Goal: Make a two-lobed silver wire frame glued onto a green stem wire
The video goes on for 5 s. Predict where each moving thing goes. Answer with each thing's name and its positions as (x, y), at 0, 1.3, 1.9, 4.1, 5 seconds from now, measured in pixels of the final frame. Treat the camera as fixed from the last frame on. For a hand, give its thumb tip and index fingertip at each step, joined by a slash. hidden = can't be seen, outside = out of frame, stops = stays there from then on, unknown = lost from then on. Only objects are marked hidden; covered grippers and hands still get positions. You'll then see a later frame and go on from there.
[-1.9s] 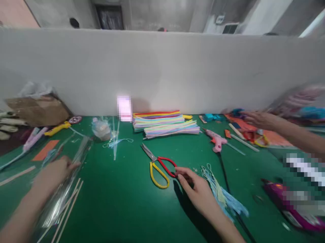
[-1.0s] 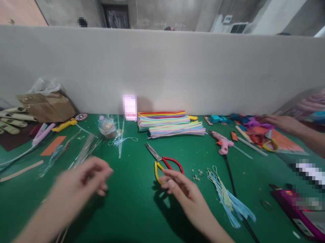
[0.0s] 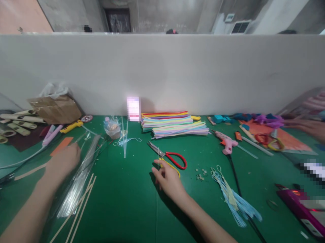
thin silver wire strands: (158, 186) (159, 184) (163, 188) (156, 179) (152, 174)
pink hot glue gun: (226, 141) (226, 141) (226, 141) hidden (193, 147)
left hand: (85, 150)/(81, 146) (161, 176)/(161, 173) (168, 189)/(168, 191) (152, 185)/(150, 181) (149, 180)/(146, 178)
right hand: (152, 168)/(152, 163) (155, 171)/(154, 171) (163, 161)/(159, 163) unknown

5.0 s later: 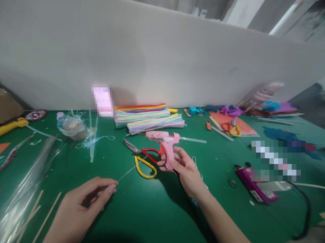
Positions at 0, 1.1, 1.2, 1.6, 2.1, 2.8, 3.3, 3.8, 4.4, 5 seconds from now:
thin silver wire strands: (121, 179) (122, 192) (121, 194) (130, 200) (130, 191) (133, 194) (166, 163) (162, 160) (141, 155) (133, 178)
pink hot glue gun: (167, 142) (176, 143) stops
wooden stick: (30, 216) (30, 216) (30, 216) (30, 216) (30, 216) (30, 216) (30, 216) outside (116, 202) (115, 216)
left hand: (115, 189)/(115, 185) (113, 196)/(115, 194) (112, 199)/(115, 196) (110, 210)/(118, 204) (115, 201)/(119, 204) (118, 202)/(124, 205) unknown
right hand: (170, 156)/(169, 149) (177, 155)/(177, 143) (175, 169)/(172, 153) (163, 188)/(167, 186) (154, 178)/(155, 173) (146, 185)/(147, 183) (177, 153)/(179, 152) (178, 148)/(180, 147) (146, 122)/(153, 123) (143, 126)/(148, 126)

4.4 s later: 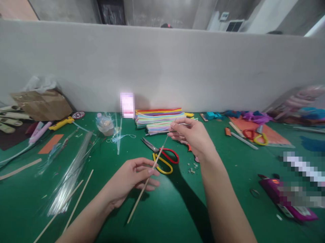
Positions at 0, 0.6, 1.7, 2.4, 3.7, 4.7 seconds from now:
thin silver wire strands: (162, 150) (156, 169) (157, 150) (151, 151) (174, 164) (169, 162)
wooden stick: (148, 179) (147, 190) (142, 179) (139, 177) (158, 185) (153, 183)
left hand: (158, 168)/(156, 167) (157, 174)/(158, 171) (149, 167)/(153, 164) (146, 166)/(148, 167) (157, 185)/(171, 196) (155, 183)/(164, 191)
right hand: (168, 124)/(174, 125) (164, 127)/(168, 127) (166, 122)/(170, 124) (155, 143)/(153, 140) (181, 148)/(180, 150) (170, 152)/(172, 153)

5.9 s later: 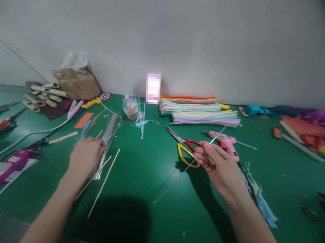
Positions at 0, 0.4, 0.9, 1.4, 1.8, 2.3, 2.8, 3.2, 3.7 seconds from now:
thin silver wire strands: (198, 155) (194, 160) (212, 164) (245, 159) (215, 160) (204, 165) (200, 172) (193, 178) (193, 178)
wooden stick: (91, 148) (99, 149) stops
green stem wire with red tip: hidden hidden (182, 165) (215, 171) (200, 170) (199, 173) (197, 179) (191, 185) (190, 187)
left hand: (106, 150)/(103, 144) (96, 143)/(96, 141) (167, 174)/(165, 175) unknown
right hand: (205, 144)/(201, 144) (200, 145)/(197, 145) (208, 161)/(202, 155) (220, 164)/(221, 157) (215, 164)/(215, 156) (207, 167)/(201, 157) (203, 160)/(200, 156) (197, 156)/(195, 155) (199, 151)/(197, 151)

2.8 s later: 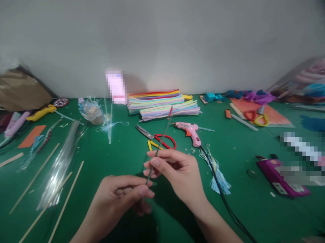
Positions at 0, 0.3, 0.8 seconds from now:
thin silver wire strands: (152, 169) (148, 177) (150, 176)
green stem wire with red tip: (149, 178) (146, 185) (147, 187)
right hand: (150, 158)/(149, 154) (149, 154)/(149, 153) (154, 148)/(154, 147)

